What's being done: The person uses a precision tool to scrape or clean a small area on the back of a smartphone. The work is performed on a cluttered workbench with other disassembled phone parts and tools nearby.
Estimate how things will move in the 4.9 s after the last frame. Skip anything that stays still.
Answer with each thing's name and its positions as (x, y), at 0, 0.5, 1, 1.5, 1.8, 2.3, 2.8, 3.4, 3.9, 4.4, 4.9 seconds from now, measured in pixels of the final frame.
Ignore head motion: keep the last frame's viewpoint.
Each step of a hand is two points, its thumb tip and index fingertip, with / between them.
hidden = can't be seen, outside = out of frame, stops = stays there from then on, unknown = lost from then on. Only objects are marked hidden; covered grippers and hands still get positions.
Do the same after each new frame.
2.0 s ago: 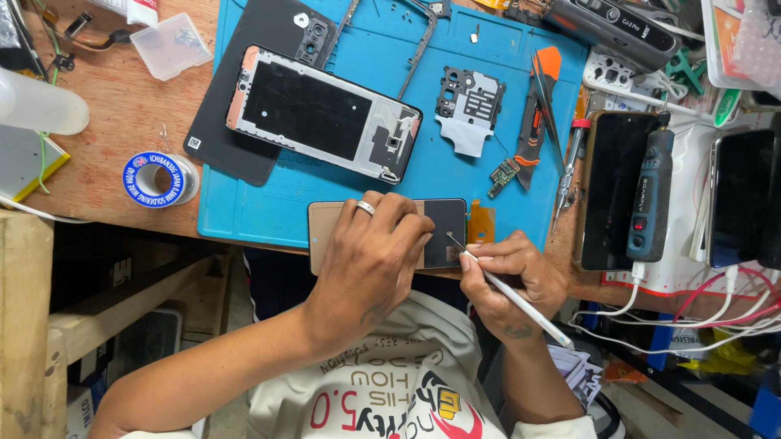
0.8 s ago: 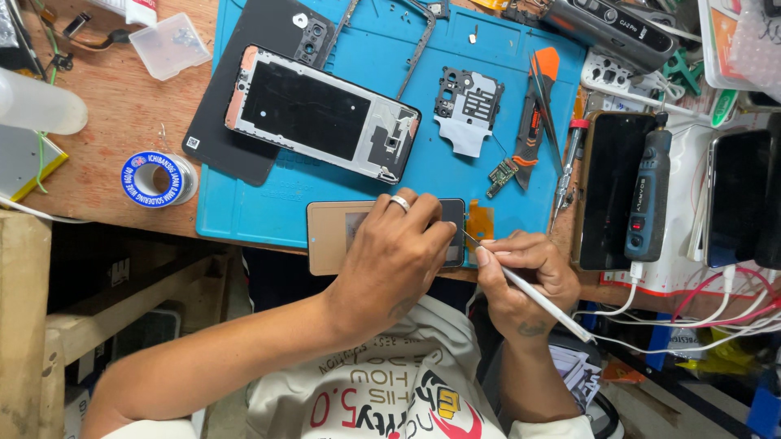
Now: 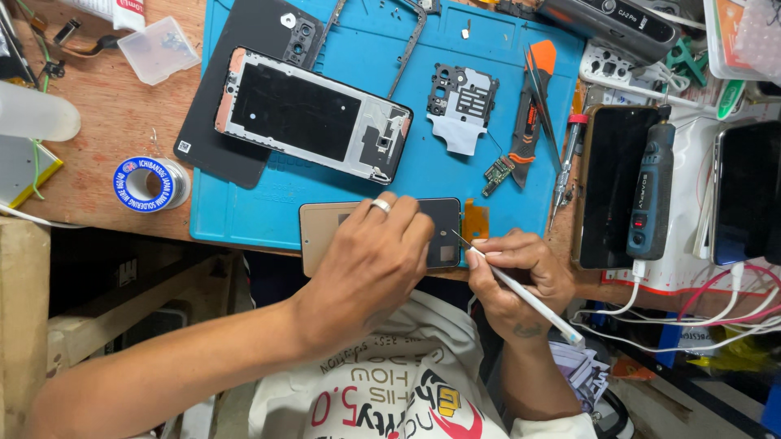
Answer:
silver precision knife: (522, 291) (532, 284) (539, 268) (545, 261) (536, 248) (532, 229) stops
left hand: (415, 255)/(413, 249) (385, 289)/(388, 223) (369, 285)/(372, 230) (403, 293)/(399, 254) (447, 324)/(443, 258) (446, 322)/(452, 247) stops
right hand: (473, 252)/(492, 259) (476, 257)/(495, 248) (479, 263)/(491, 240) (491, 258)/(494, 240) (484, 255)/(504, 233) (480, 235)/(492, 231) stops

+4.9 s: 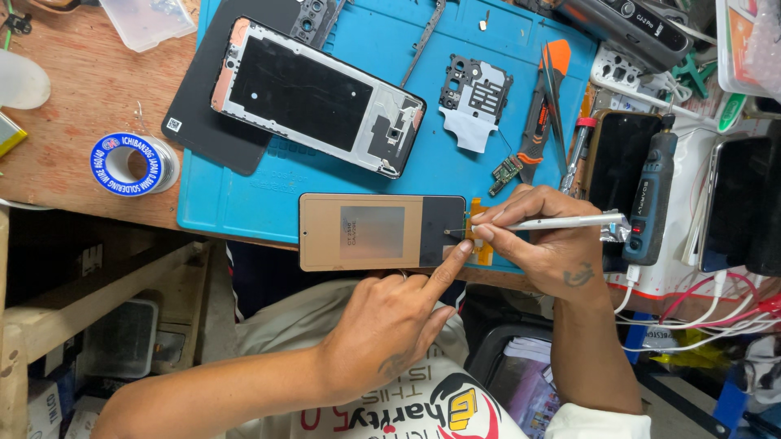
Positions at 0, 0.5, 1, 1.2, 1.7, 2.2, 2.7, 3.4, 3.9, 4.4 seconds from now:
silver precision knife: (539, 224) (540, 224) (540, 224) (541, 223) (557, 213) (553, 210) (552, 209) (549, 215) (546, 224) (594, 257)
left hand: (449, 313)/(462, 240) (448, 314)/(463, 240) (449, 313)/(462, 240) (449, 313)/(462, 240) (452, 321)/(453, 242) (449, 318)/(451, 260) (381, 268)/(399, 275) (367, 258)/(391, 274) (419, 303)/(417, 288) (442, 288)/(446, 253)
right hand: (483, 226)/(497, 224) (484, 227)/(498, 225) (484, 226)/(499, 225) (484, 225)/(500, 224) (501, 214)/(520, 211) (496, 210)/(512, 207) (496, 211)/(509, 204) (490, 214)/(502, 207) (494, 219)/(496, 209) (555, 254)/(553, 225)

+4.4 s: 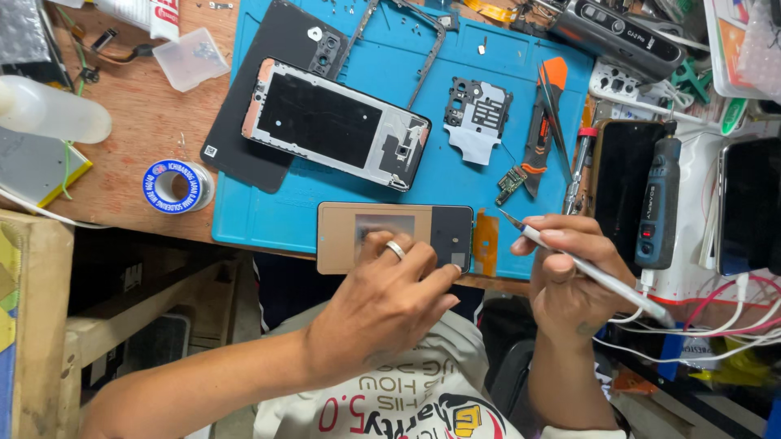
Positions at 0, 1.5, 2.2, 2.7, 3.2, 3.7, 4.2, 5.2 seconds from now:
silver precision knife: (586, 267) (537, 293) (545, 297) (550, 289) (538, 288) stops
left hand: (448, 299)/(451, 266) (432, 288)/(440, 233) (436, 287)/(439, 231) (443, 281)/(446, 224) stops
right hand: (549, 266)/(548, 239) (468, 256)/(490, 250) (472, 258)/(491, 256) (477, 251)/(496, 252) (470, 249)/(490, 255) stops

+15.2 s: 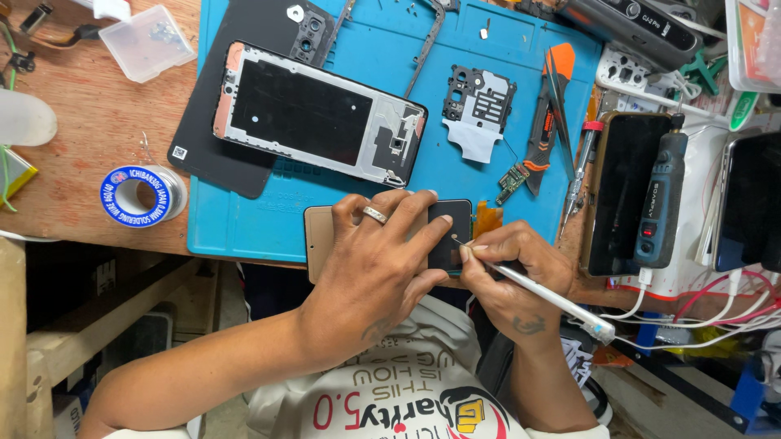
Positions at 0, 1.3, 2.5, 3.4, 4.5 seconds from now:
silver precision knife: (536, 288) (548, 278) (529, 286) (540, 286) (526, 287)
left hand: (441, 284)/(443, 226) (408, 289)/(442, 240) (425, 281)/(434, 230) (412, 283)/(439, 258) unknown
right hand: (466, 250)/(483, 252) (478, 244)/(490, 237) (464, 252)/(481, 249) (472, 252)/(489, 249) (460, 251)/(477, 250)

